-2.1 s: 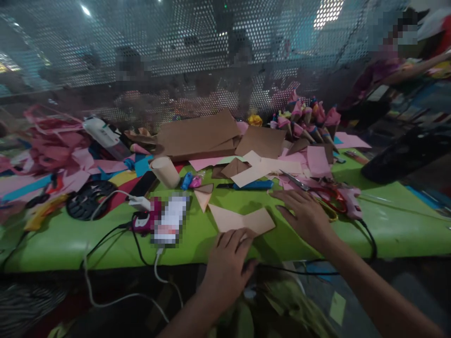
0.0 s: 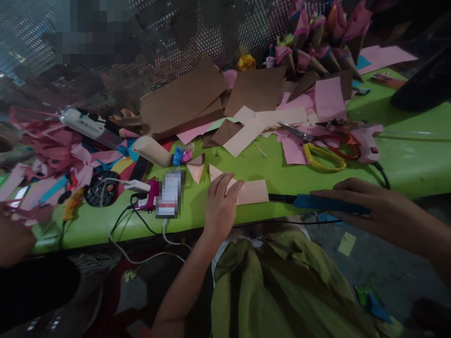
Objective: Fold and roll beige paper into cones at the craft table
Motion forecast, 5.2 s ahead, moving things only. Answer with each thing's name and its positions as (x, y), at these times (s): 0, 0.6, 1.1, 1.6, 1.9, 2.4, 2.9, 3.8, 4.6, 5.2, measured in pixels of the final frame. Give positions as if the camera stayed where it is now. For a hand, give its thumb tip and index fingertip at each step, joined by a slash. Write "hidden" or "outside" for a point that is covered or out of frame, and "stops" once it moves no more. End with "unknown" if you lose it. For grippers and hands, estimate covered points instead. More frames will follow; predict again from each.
blue utility knife: (326, 204) (323, 210) (320, 212) (308, 216) (299, 216) (295, 217) (286, 221) (261, 226) (241, 240) (229, 151)
left hand: (234, 193)/(242, 182) (262, 218)/(263, 191) (264, 220)/(264, 191) (265, 221)/(264, 191) (269, 219)/(265, 189) (242, 208)/(246, 187) (253, 214)/(252, 187) (233, 202)/(240, 186) (229, 201)/(240, 187) (229, 202)/(236, 183)
right hand: (331, 209)/(309, 193) (330, 214)/(308, 199) (327, 219)/(307, 203) (316, 225)/(299, 207) (310, 225)/(293, 208) (308, 224)/(293, 207) (298, 224)/(283, 208) (281, 229)/(266, 212) (268, 236)/(254, 222) (247, 154)/(241, 142)

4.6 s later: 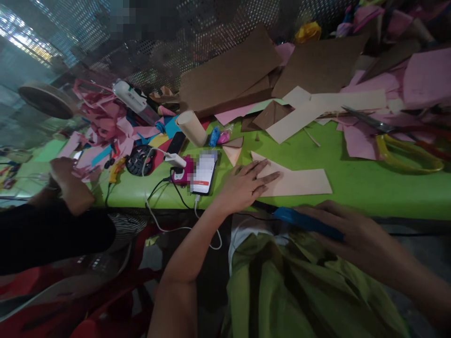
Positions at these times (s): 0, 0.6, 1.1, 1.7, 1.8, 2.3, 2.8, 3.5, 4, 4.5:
beige paper sheet: (276, 177) (276, 177) (273, 166) (285, 164) (286, 164) (283, 137) (288, 104) (301, 119) (309, 113) (299, 122)
blue utility knife: (304, 222) (291, 128) (277, 121) stops
beige paper strip: (296, 183) (296, 183) (295, 182) (321, 112) (318, 98) (329, 103) stops
left hand: (266, 186)/(278, 174) (265, 187)/(274, 169) (263, 184)/(269, 177) (272, 161)/(274, 146) (273, 164)/(277, 149) (279, 126)/(281, 122) (283, 104)/(279, 108) (283, 112)/(281, 123) (287, 119)/(286, 122) (286, 131)/(283, 129)
right hand: (311, 229)/(292, 212) (296, 137)/(289, 124) (282, 146)/(279, 150) (324, 109)/(326, 109) (329, 104)/(339, 85) (295, 121)/(295, 123) (303, 108)/(304, 114) (309, 102)/(314, 114) (318, 95)/(320, 103) (316, 107)/(313, 73)

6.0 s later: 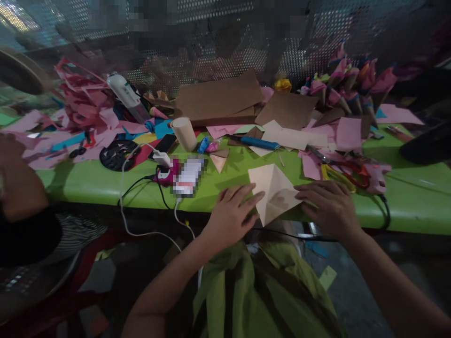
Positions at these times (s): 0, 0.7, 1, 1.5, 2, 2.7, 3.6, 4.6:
left hand: (254, 212)/(262, 194) (248, 212)/(258, 201) (253, 207)/(255, 187) (260, 213)/(260, 191) (251, 216)/(260, 209) (248, 192)/(246, 194) (247, 194)/(246, 187) (247, 190)/(252, 188)
right hand: (302, 197)/(296, 199) (305, 204)/(293, 205) (307, 202)/(295, 203) (294, 196)/(289, 196) (304, 207)/(300, 206) (289, 181)/(294, 185) (288, 184)/(290, 187) (294, 184)/(291, 185)

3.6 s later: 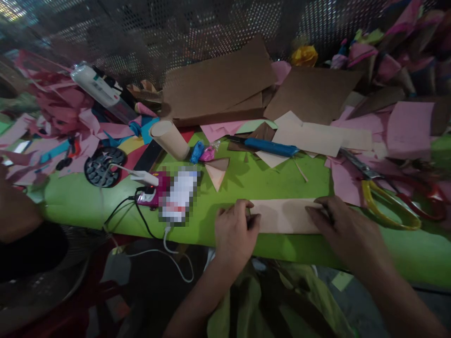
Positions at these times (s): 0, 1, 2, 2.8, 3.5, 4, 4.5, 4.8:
beige paper sheet: (283, 216) (284, 214) (284, 214) (287, 212) (286, 214) (282, 214) (282, 225) (279, 232)
left hand: (253, 217)/(252, 209) (254, 214)/(260, 211) (291, 264)/(293, 224) (281, 256)/(291, 225) (249, 255)/(257, 230) (260, 257)/(261, 226) (250, 237)/(247, 203) (267, 251)/(265, 204)
right hand: (309, 208)/(312, 209) (319, 210)/(315, 209) (315, 207)/(306, 197) (308, 254)/(302, 231) (315, 254)/(311, 231) (297, 222)/(289, 198) (290, 213)/(288, 209) (293, 214)/(289, 219)

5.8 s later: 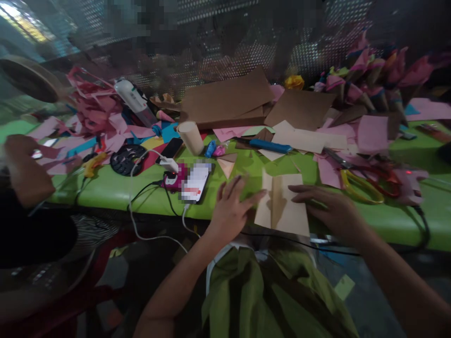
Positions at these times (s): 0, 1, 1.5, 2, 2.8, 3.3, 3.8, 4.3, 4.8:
beige paper sheet: (282, 203) (272, 192) (269, 192) (269, 192) (270, 194) (270, 193) (267, 192) (270, 190) (264, 193)
left hand: (245, 207)/(264, 193) (253, 197)/(251, 202) (249, 197)/(244, 184) (246, 197)/(245, 186) (246, 196)/(248, 192) (247, 196)/(250, 191) (264, 214)/(275, 198) (268, 224)/(269, 201) (252, 227)/(259, 203)
right hand: (305, 202)/(295, 204) (298, 193)/(307, 208) (289, 187)/(297, 196) (287, 187)/(295, 197) (287, 190)/(292, 188) (287, 186)/(281, 183) (286, 185)/(280, 183) (272, 224)/(264, 201) (290, 222)/(284, 199)

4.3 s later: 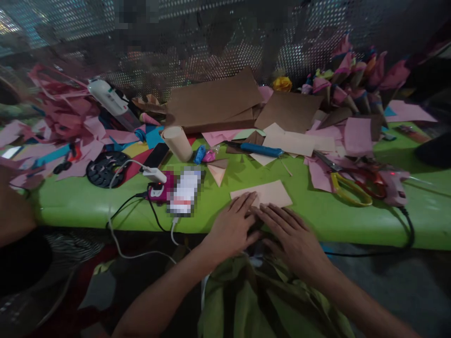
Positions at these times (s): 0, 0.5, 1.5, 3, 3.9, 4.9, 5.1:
beige paper sheet: (261, 197) (256, 200) (255, 200) (271, 139) (266, 144) (259, 148) (266, 145)
left hand: (262, 234)/(261, 208) (246, 238)/(251, 211) (232, 222)/(234, 201) (249, 143)/(241, 145) (258, 147)/(248, 143) (245, 137)/(250, 143) (247, 136)/(252, 144)
right hand: (266, 233)/(256, 210) (283, 230)/(276, 206) (271, 196)/(265, 180) (310, 128)/(309, 120) (286, 138)/(290, 136) (274, 146)/(275, 141) (280, 141)/(279, 140)

